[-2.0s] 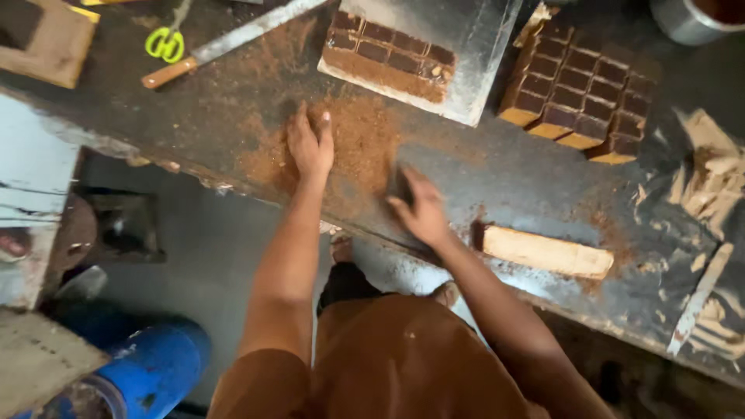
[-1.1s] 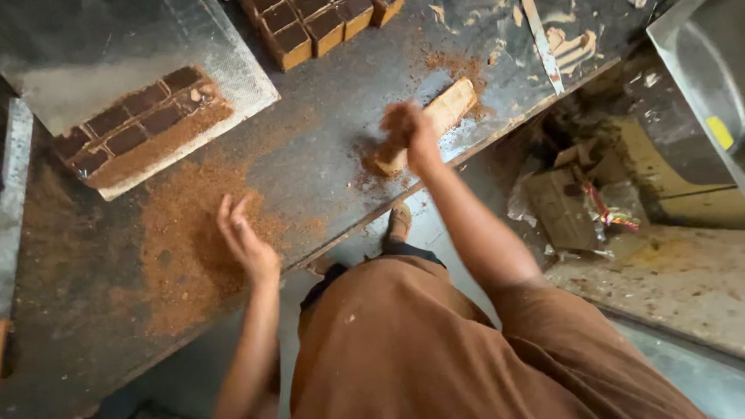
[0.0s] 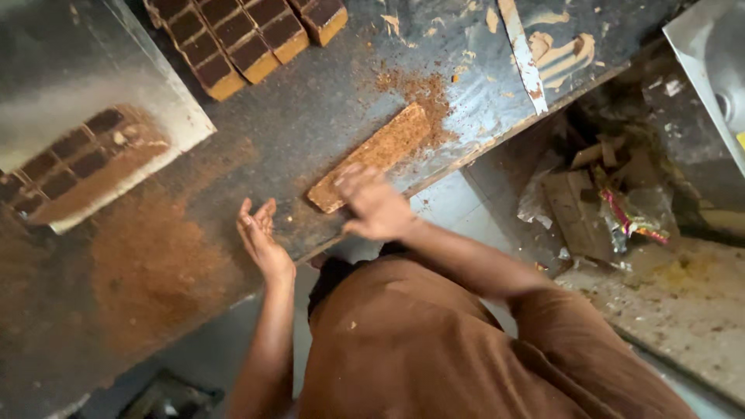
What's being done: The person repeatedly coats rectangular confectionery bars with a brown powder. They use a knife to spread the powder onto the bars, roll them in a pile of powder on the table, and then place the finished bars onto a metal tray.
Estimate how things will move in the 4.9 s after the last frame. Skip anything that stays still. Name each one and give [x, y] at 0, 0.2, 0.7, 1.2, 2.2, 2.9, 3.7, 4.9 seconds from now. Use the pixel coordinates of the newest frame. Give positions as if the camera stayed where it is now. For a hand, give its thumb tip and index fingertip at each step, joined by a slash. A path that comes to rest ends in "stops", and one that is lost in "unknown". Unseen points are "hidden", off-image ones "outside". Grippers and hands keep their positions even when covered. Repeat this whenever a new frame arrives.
row of chocolate-topped cake pieces: [369, 158] [369, 158] [361, 175] [341, 158] [63, 142] [31, 156] [47, 141] [47, 141]
left hand: [247, 219]/[249, 201] [273, 220]/[265, 211] [310, 205]/[298, 211] [328, 195]/[282, 171] [40, 187]/[13, 157] outside [296, 233]/[272, 212] [209, 287]/[196, 272]
right hand: [341, 229]/[341, 179] [342, 234]/[334, 188] [403, 125]/[410, 119] [381, 122]/[368, 87] [110, 134]/[84, 109] [93, 127]/[84, 100] [349, 115]/[344, 76] [200, 227]/[198, 190]

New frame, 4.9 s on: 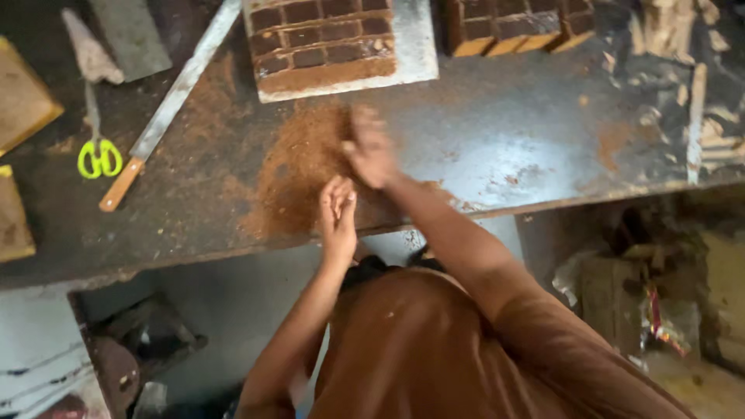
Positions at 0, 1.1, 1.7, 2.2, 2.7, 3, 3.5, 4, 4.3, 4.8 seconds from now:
row of chocolate-topped cake pieces: [521, 35] [521, 35] [502, 39] [513, 90] [492, 173] [477, 153] [487, 145] [489, 149] stops
left hand: [349, 196]/[338, 178] [428, 126]/[405, 86] [458, 59]/[428, 35] [460, 116]/[441, 91] [447, 196]/[423, 173] [431, 173]/[389, 159] [449, 165]/[428, 169] [474, 203]/[481, 169] [461, 195]/[453, 164] [451, 183]/[436, 159]
right hand: [349, 143]/[363, 110] [401, 119]/[392, 94] [524, 55]/[578, 14] [540, 89]/[567, 61] [524, 169]/[544, 147] [518, 145]/[528, 126] [525, 137]/[537, 121] [506, 148]/[555, 110] [506, 148]/[552, 115] [512, 144]/[557, 104]

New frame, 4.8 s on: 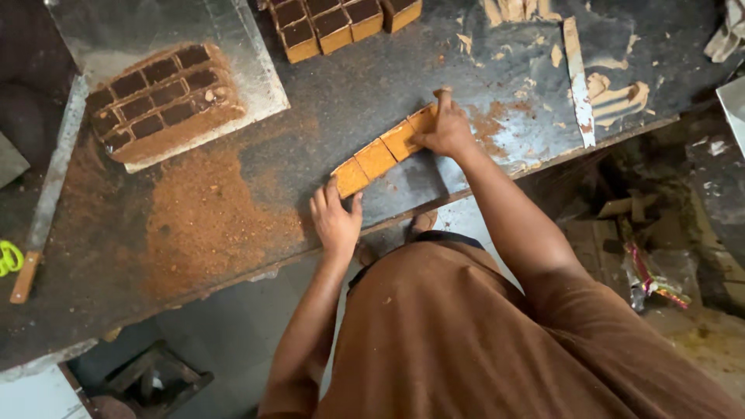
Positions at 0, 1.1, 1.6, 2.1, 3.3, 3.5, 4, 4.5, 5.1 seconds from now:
row of chocolate-topped cake pieces: [387, 150] [407, 132] [410, 146] stops
cream-smeared metal palette knife: [579, 81] [579, 81] [585, 60] [607, 80] [484, 73] [509, 102] [591, 141] [625, 158] [472, 142]
left hand: [358, 197]/[334, 178] [400, 198]/[392, 150] [418, 178]/[405, 143] [435, 163]/[408, 138] [495, 187]/[464, 171] [496, 181]/[465, 164] [500, 175]/[462, 162] [498, 179]/[458, 163] [362, 196]/[339, 191]
right hand: [413, 141]/[442, 90] [407, 155]/[414, 116] [572, 111]/[595, 107] [591, 130]/[606, 110] [494, 109]/[499, 77] [528, 132]/[519, 115] [577, 192]/[590, 163] [623, 197]/[635, 170] [505, 171]/[493, 148]

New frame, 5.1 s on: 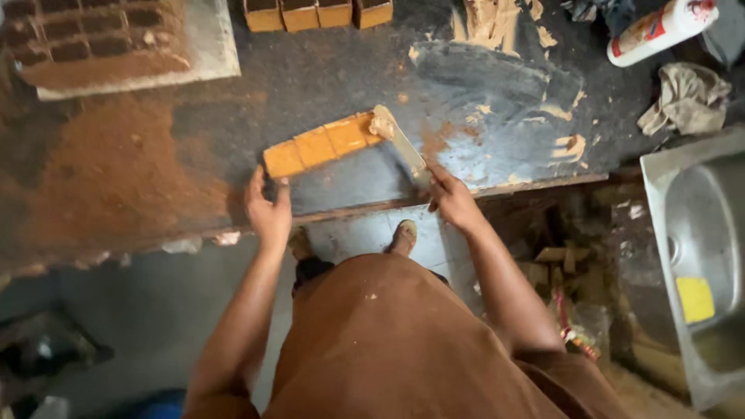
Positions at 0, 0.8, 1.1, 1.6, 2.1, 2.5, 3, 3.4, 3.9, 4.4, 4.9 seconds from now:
row of chocolate-topped cake pieces: [326, 143] [329, 133] stops
cream-smeared metal palette knife: [404, 149] [396, 128] [375, 126] [291, 151] [294, 162] [302, 157] [376, 137] [328, 149] [346, 142] [330, 146] [400, 154]
left hand: [283, 178]/[259, 167] [278, 163]/[281, 151] [278, 162]/[282, 152] [240, 147]/[269, 146] [215, 148]/[257, 144] [210, 146]/[263, 142] [208, 145]/[256, 145] [206, 144]/[259, 146] stops
right hand: [431, 186]/[426, 161] [413, 171]/[414, 151] [393, 170]/[394, 148] [326, 193]/[319, 171] [322, 206]/[318, 183] [332, 201]/[330, 179] [379, 186]/[386, 163] [345, 195]/[346, 175] [368, 200]/[366, 176] [352, 190]/[351, 167] [415, 198]/[410, 187]

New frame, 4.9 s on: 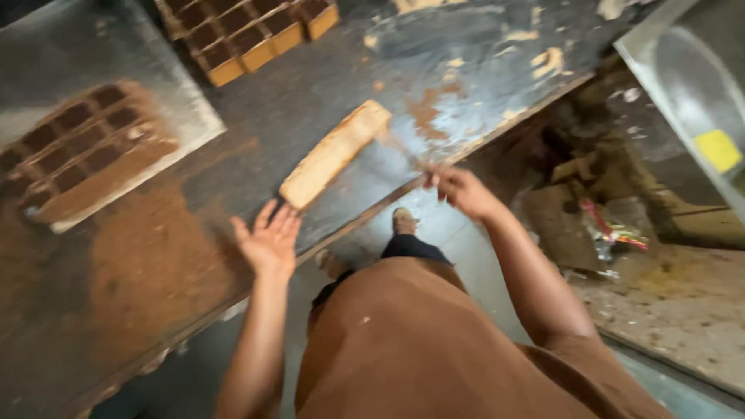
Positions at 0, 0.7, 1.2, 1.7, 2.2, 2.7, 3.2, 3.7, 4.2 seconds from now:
row of chocolate-topped cake pieces: [334, 155] [334, 155] [334, 155] [334, 155] [334, 155] [334, 155] [304, 168] [323, 184] [323, 175]
cream-smeared metal palette knife: [402, 148] [491, 77] stops
left hand: [231, 219]/[276, 200] [137, 263]/[122, 270] [107, 315]/[118, 287] [158, 250]/[166, 224] [168, 246]/[179, 218] [172, 235]/[188, 212] [268, 208]/[266, 222] [303, 231]/[271, 227] [298, 210]/[269, 203]
right hand: [433, 181]/[424, 172] [268, 252]/[244, 238] [116, 240]/[120, 236] [327, 118]/[322, 114] [291, 175]/[313, 143] [259, 243]/[253, 199] [339, 123]/[353, 115] [360, 173]/[369, 132] [363, 163]/[370, 123]

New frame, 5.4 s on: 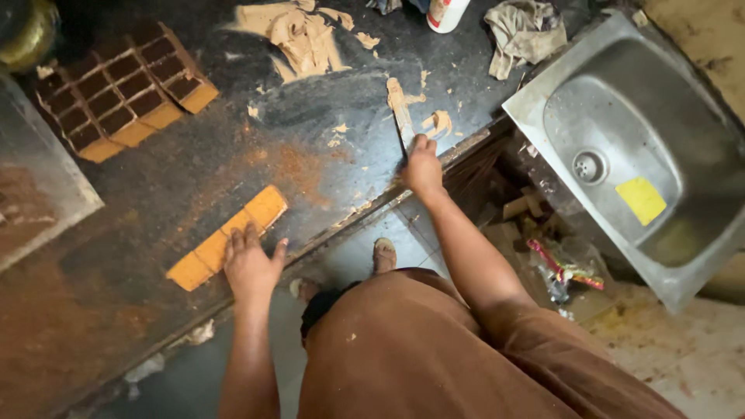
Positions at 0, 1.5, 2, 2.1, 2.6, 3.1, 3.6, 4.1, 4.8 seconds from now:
row of chocolate-topped cake pieces: [227, 237] [227, 237] [227, 237] [227, 237] [233, 228] [238, 225] [243, 217] stops
cream-smeared metal palette knife: [403, 122] [405, 168] [433, 168] [411, 185] [269, 205] [272, 213] [261, 223] [234, 245] [354, 186]
left hand: [284, 242]/[248, 223] [288, 246]/[249, 225] [286, 241]/[252, 224] [262, 240]/[222, 225] [187, 278]/[189, 272] [191, 271]/[204, 260] [174, 270]/[194, 257] [161, 272]/[206, 258] [133, 275]/[178, 258]
right hand: [408, 166]/[420, 138] [421, 209]/[417, 186] [448, 198]/[449, 168] [429, 214]/[427, 188] [314, 235]/[299, 213] [310, 246]/[297, 223] [295, 264]/[287, 242] [273, 284]/[261, 262] [367, 225]/[369, 204]

